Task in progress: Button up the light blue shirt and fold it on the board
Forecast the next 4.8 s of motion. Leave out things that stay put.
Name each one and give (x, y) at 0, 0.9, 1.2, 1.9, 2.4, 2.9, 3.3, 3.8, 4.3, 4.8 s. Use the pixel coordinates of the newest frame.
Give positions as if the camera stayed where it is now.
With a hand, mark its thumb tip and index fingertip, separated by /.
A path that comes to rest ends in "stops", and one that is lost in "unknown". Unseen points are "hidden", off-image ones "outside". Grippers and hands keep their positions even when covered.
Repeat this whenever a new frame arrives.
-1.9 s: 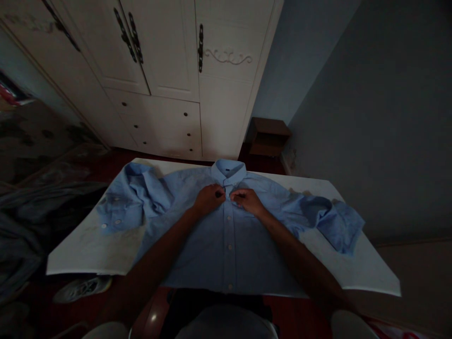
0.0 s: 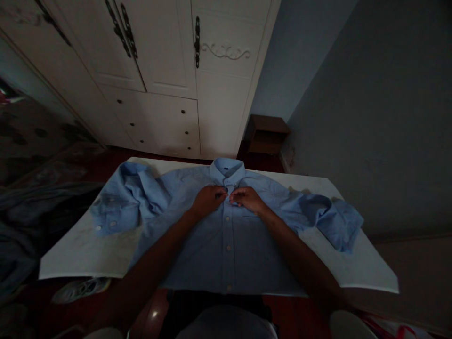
left hand: (227, 195)/(227, 197) (223, 194)/(223, 192) (223, 195)/(224, 190) (224, 196)/(225, 197) (220, 193)/(220, 185) (218, 183)/(217, 183) (220, 181)/(228, 178) (224, 179)/(226, 179) (224, 183)/(229, 183) (228, 181)/(230, 181)
right hand: (230, 198)/(230, 199) (228, 195)/(228, 198) (232, 195)/(228, 195) (227, 195)/(225, 197) (238, 196)/(237, 184) (249, 189)/(248, 181) (232, 181)/(223, 173) (230, 183)/(228, 184) stops

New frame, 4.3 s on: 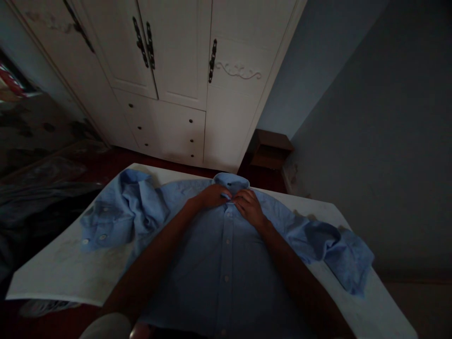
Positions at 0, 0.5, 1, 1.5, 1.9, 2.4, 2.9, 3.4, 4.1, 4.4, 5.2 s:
left hand: (227, 200)/(232, 200) (232, 199)/(234, 198) (230, 199)/(234, 200) (231, 199)/(234, 200) (232, 199)/(235, 200) (234, 199)/(237, 201) (233, 198)/(238, 201) (234, 206)/(238, 200) (230, 203)/(237, 201) stops

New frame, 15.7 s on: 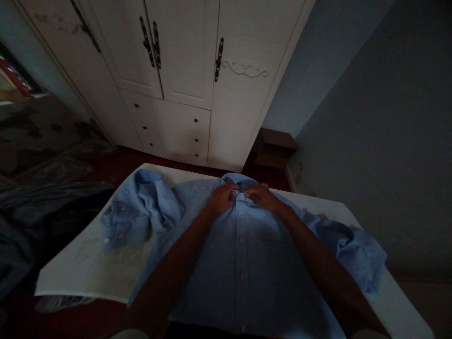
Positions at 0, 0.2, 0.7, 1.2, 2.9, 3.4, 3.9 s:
left hand: (233, 193)/(239, 189) (233, 191)/(238, 188) (231, 191)/(239, 182) (231, 179)/(233, 180) (158, 191)/(147, 191) (162, 183)/(146, 175) (231, 191)/(234, 180)
right hand: (244, 194)/(241, 195) (244, 192)/(242, 195) (249, 197)/(245, 187) (256, 183)/(256, 183) (317, 213)/(317, 220) (312, 210)/(312, 207) (248, 195)/(244, 187)

